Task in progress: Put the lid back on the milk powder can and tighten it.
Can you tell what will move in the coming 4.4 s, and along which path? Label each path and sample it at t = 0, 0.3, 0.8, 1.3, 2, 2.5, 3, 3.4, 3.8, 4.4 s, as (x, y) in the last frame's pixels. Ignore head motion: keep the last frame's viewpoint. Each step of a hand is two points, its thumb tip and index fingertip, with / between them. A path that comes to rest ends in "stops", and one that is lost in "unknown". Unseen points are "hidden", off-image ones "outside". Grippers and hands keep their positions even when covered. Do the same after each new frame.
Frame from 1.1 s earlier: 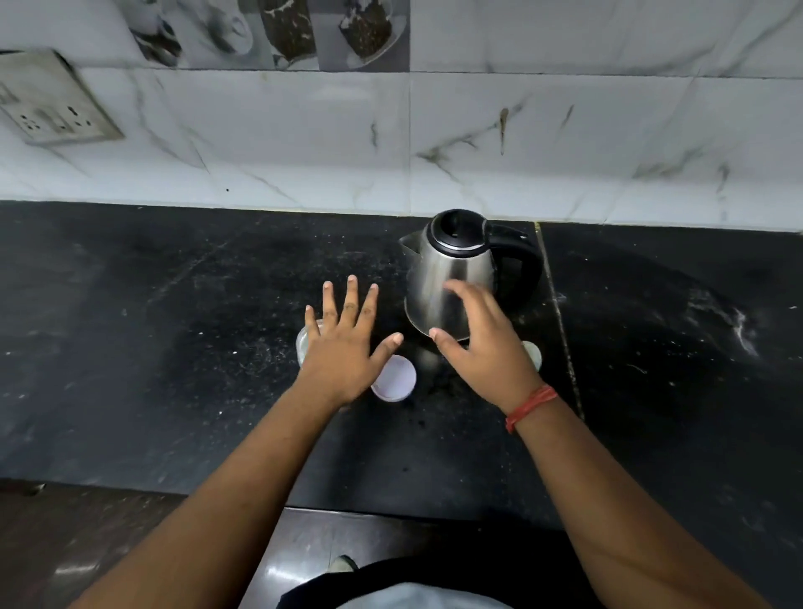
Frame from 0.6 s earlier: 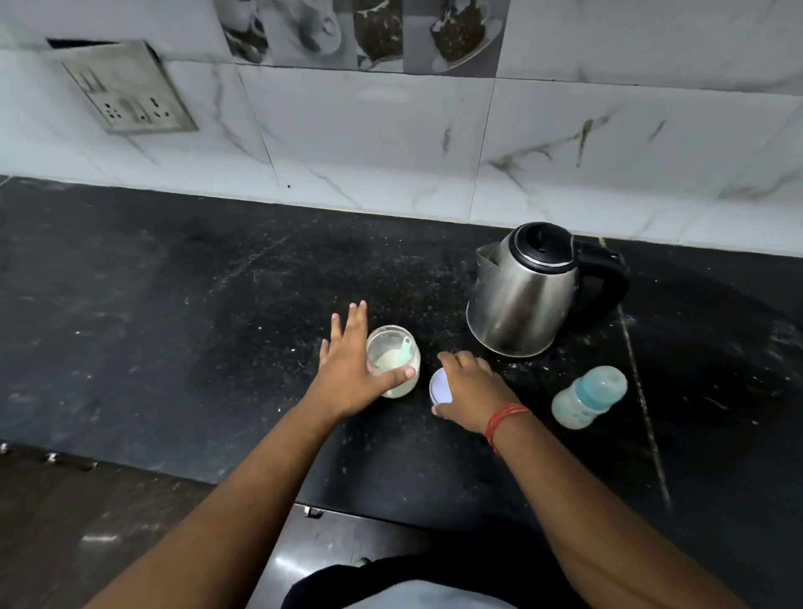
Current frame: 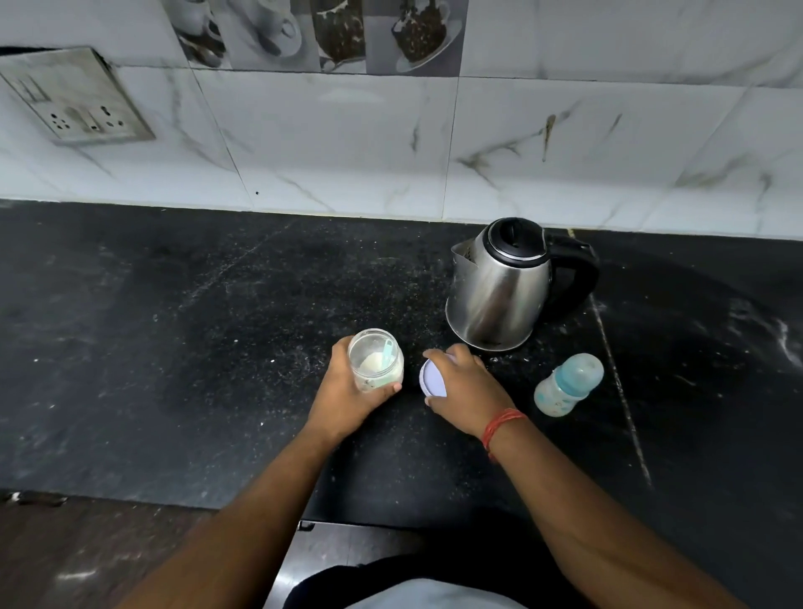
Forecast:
clear milk powder jar: (376, 360) (401, 356) (489, 336) (537, 357) (531, 366) (543, 380) (530, 378) (536, 380) (518, 368) (471, 377)
round lavender lid: (440, 377) (457, 353) (513, 303) (524, 330) (526, 337) (526, 341) (539, 354) (530, 347) (507, 337) (465, 357)
left hand: (398, 389)/(363, 341) (422, 383)/(390, 331) (507, 361)/(471, 295) (539, 378)/(528, 301) (538, 388)/(513, 304) (544, 406)/(533, 317) (538, 411)/(516, 318) (548, 410)/(527, 327) (524, 391)/(510, 319) (489, 402)/(466, 344)
right hand: (427, 401)/(426, 351) (440, 373)/(449, 328) (495, 331)/(532, 304) (526, 365)/(502, 292) (533, 375)/(532, 305) (507, 357)/(545, 314) (540, 403)/(517, 311) (510, 380)/(528, 322) (482, 363)/(515, 308) (472, 388)/(475, 346)

